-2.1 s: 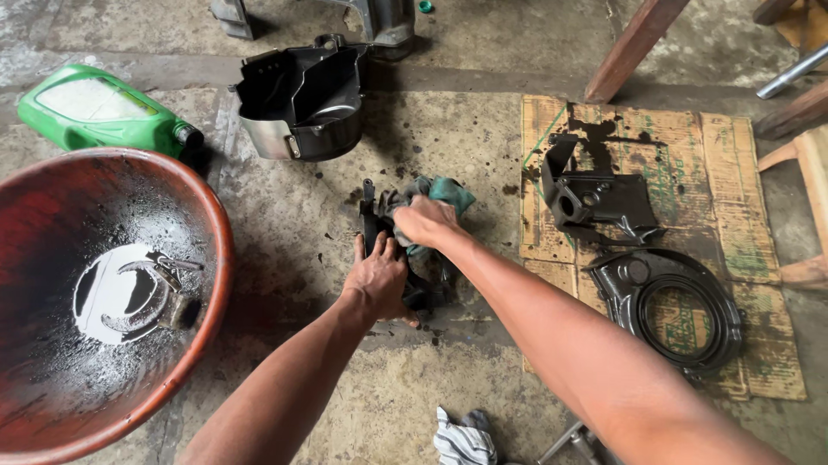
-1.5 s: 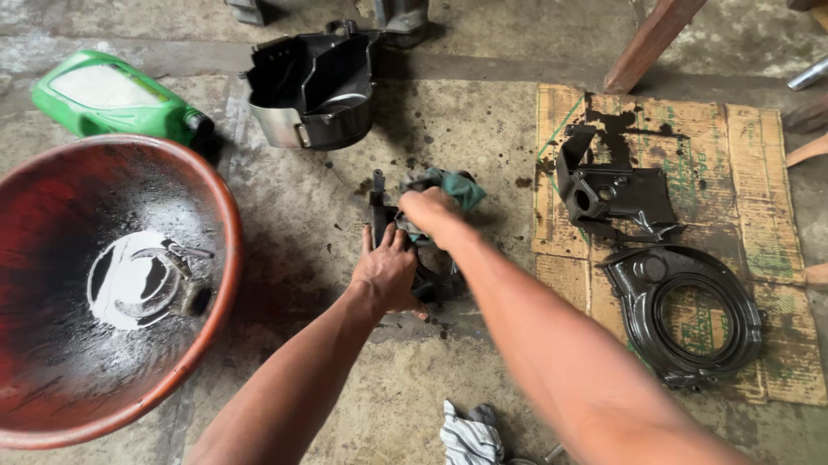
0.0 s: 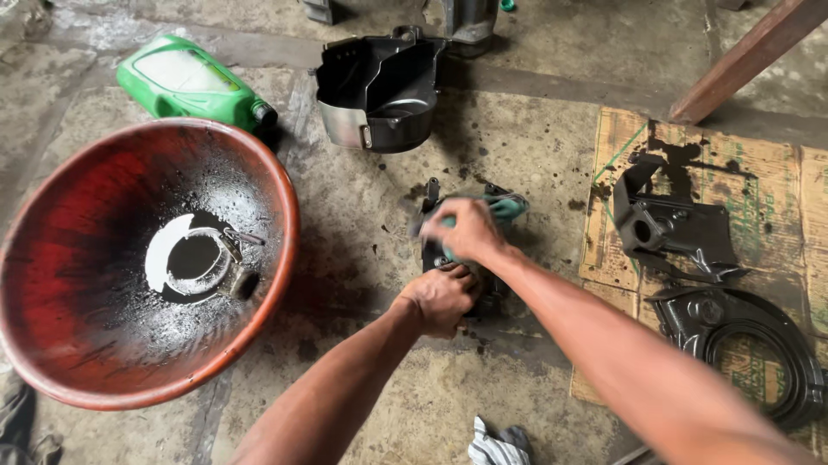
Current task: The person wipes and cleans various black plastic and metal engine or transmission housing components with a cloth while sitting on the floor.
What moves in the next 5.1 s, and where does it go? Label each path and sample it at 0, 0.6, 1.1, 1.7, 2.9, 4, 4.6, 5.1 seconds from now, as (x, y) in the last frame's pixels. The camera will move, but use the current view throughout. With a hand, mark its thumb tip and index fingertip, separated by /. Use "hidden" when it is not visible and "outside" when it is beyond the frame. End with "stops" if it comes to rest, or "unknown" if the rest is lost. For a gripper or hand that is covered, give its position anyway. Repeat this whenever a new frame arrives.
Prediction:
green-grey rag: (492, 211) (520, 267) (497, 199) (440, 260) (496, 220) (422, 273) (399, 300) (400, 291)
black engine shroud with a central opening: (457, 253) (465, 251) (458, 303) (454, 290) (456, 310) (455, 299) (451, 306) (454, 305)
left hand: (453, 322)/(471, 285) (459, 332)/(479, 284) (505, 220)/(499, 184) (402, 247)/(401, 268) (467, 220)/(483, 234) (418, 330)/(372, 296) stops
right hand: (422, 251)/(428, 245) (500, 234)/(490, 236) (497, 191)/(495, 194) (426, 270)/(431, 262) (486, 209)/(497, 214) (396, 293)/(390, 271) (400, 307)/(389, 303) (390, 295)/(400, 277)

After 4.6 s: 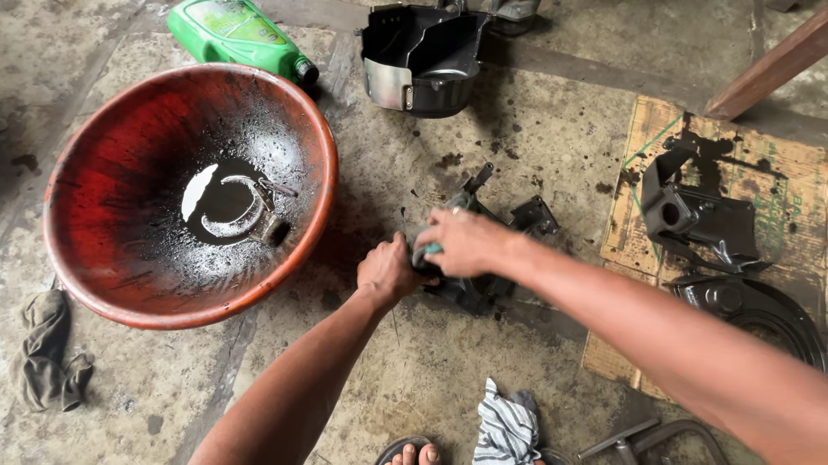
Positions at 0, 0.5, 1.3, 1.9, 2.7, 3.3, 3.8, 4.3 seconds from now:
green-grey rag: (430, 251) (429, 244) (434, 233) (464, 209) (445, 229) (502, 220) (549, 208) (573, 198)
black engine shroud with a central opening: (476, 265) (478, 265) (480, 267) (479, 259) (484, 245) (478, 249) (497, 245) (497, 244)
left hand: (439, 285)/(400, 251) (439, 285)/(398, 248) (436, 285)/(404, 245) (439, 282)/(404, 241) (437, 281)/(415, 231) (442, 282)/(414, 228) (501, 270)/(465, 187) (496, 267)/(461, 188)
right hand: (430, 256)/(419, 253) (421, 246)/(429, 233) (461, 241)/(427, 241) (497, 223)/(470, 230) (446, 248)/(457, 238) (549, 231)/(517, 219) (576, 241)/(569, 201) (560, 212)/(577, 197)

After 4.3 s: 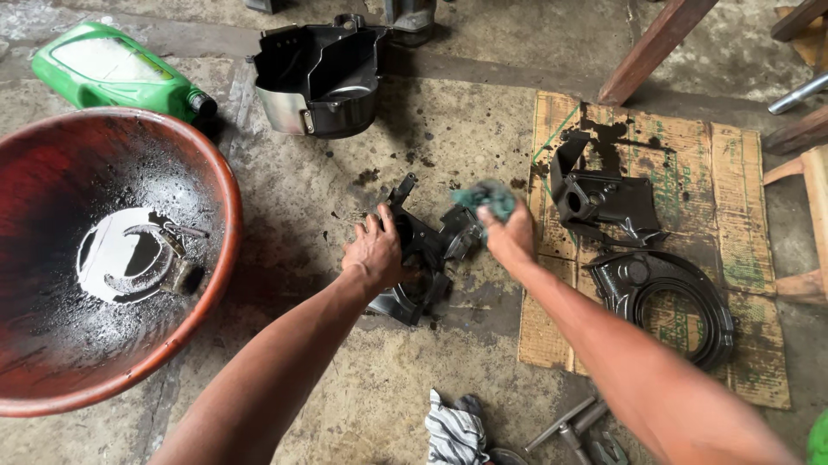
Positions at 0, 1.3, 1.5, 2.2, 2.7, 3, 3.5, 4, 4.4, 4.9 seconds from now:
green-grey rag: (486, 200) (455, 170) (456, 203) (445, 234) (434, 250) (458, 221) (456, 236) (465, 224) (461, 235) (489, 209)
black engine shroud with a central opening: (422, 256) (420, 253) (421, 253) (422, 258) (420, 259) (423, 259) (422, 261) (420, 260) (416, 254) (420, 232)
left hand: (423, 280)/(378, 205) (414, 278)/(378, 203) (416, 277)/(378, 203) (424, 274)/(377, 202) (423, 277)/(378, 202) (426, 273)/(380, 200) (428, 271)/(378, 203) (429, 276)/(382, 203) (426, 270)/(374, 207) (386, 235)/(388, 235)
right hand: (477, 216)/(491, 199) (484, 185)/(475, 179) (463, 222)/(477, 197) (463, 258)/(443, 236) (439, 273)/(433, 256) (497, 241)/(461, 225) (481, 263)/(476, 244) (469, 251)/(469, 228) (463, 233)/(470, 240) (495, 217)/(500, 213)

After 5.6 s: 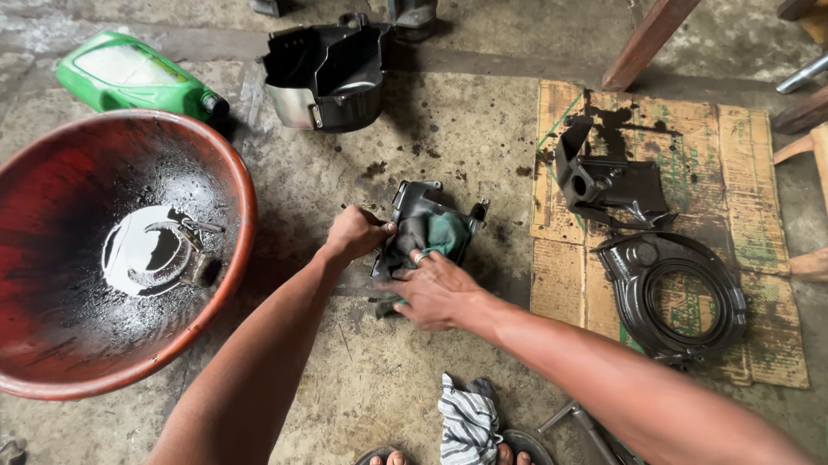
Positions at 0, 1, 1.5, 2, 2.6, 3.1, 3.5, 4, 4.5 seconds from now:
green-grey rag: (431, 236) (442, 243) (444, 244) (473, 220) (496, 219) (470, 204) (451, 207) (463, 222) (454, 226)
black engine shroud with a central opening: (428, 230) (426, 232) (430, 229) (454, 214) (467, 210) (469, 206) (472, 208) (478, 216) (477, 217)
left hand: (396, 228)/(382, 233) (395, 237)/(387, 231) (399, 241)/(387, 236) (426, 233)/(406, 230) (440, 230)/(421, 229) (433, 225)/(418, 227) (428, 226)/(418, 229) (439, 234)/(421, 236) (433, 241)/(417, 240)
right hand: (394, 303)/(376, 275) (457, 294)/(432, 273) (413, 312)/(390, 281) (456, 279)/(449, 254) (477, 267)/(492, 256) (459, 233)/(445, 182) (459, 245)/(470, 198) (467, 260)/(474, 235) (469, 260)/(469, 211)

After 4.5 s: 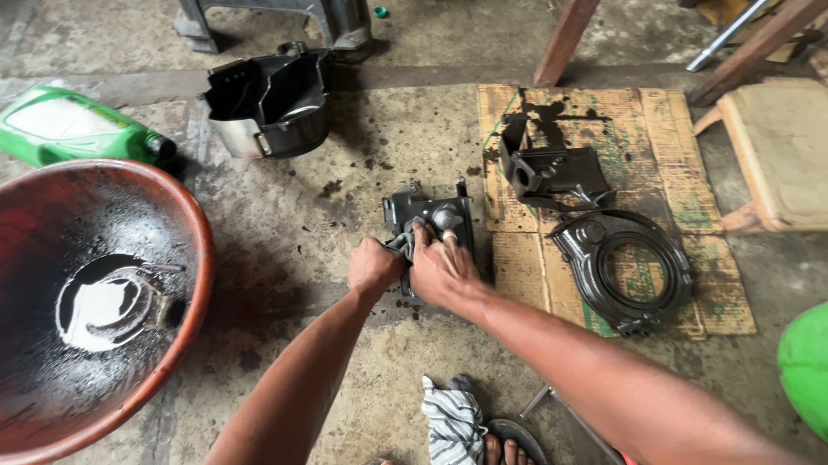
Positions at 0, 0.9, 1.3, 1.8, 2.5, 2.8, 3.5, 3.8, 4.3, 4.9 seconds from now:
green-grey rag: (411, 239) (416, 246) (443, 225) (489, 194) (450, 240) (484, 249) (461, 248) (485, 243) (481, 247) (479, 247)
black engine shroud with a central opening: (435, 227) (433, 226) (435, 251) (433, 242) (430, 246) (430, 241) (428, 244) (427, 229) stops
left hand: (395, 257)/(380, 257) (401, 256)/(381, 255) (409, 250)/(384, 257) (406, 252)/(382, 260) (407, 254)/(380, 261) (401, 255)/(380, 259) (406, 253)/(384, 264) (399, 265)/(381, 263) (406, 255)/(384, 252) (405, 254)/(396, 254)
right hand: (430, 269)/(424, 223) (428, 265)/(434, 235) (450, 201)/(445, 185) (517, 107)/(520, 94) (434, 203)/(428, 197) (400, 227)/(388, 220) (428, 220)/(418, 216) (402, 261)/(405, 258) (403, 287)/(417, 283) (409, 282)/(417, 279)

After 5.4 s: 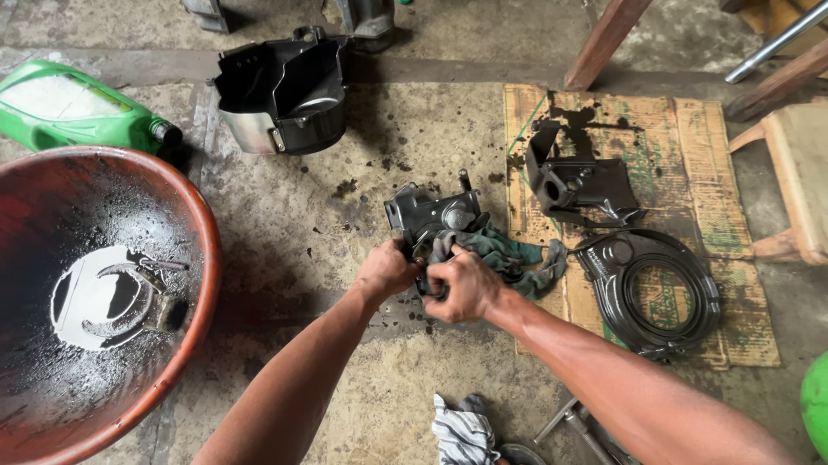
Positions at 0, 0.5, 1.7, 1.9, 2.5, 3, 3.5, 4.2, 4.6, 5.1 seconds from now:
green-grey rag: (502, 258) (507, 264) (467, 261) (509, 261) (366, 248) (266, 301) (341, 305) (337, 305) (335, 298) (327, 298)
black engine shroud with a central opening: (436, 227) (439, 231) (441, 245) (446, 248) (444, 278) (444, 278) (442, 270) (445, 273) (444, 276) (442, 268)
left hand: (421, 262)/(410, 256) (423, 262)/(411, 249) (423, 268)/(402, 266) (431, 248)/(411, 235) (336, 154)/(357, 178) (293, 231)/(269, 233) (413, 331)/(421, 303) (400, 323)/(394, 328) (384, 317)/(377, 318) (389, 311)/(396, 304)
right hand: (434, 299)/(448, 297) (427, 279)/(438, 284) (481, 209)/(494, 230) (501, 186)/(515, 208) (445, 200)/(457, 197) (483, 259)/(491, 257) (462, 307)/(445, 271) (452, 323)/(450, 282) stops

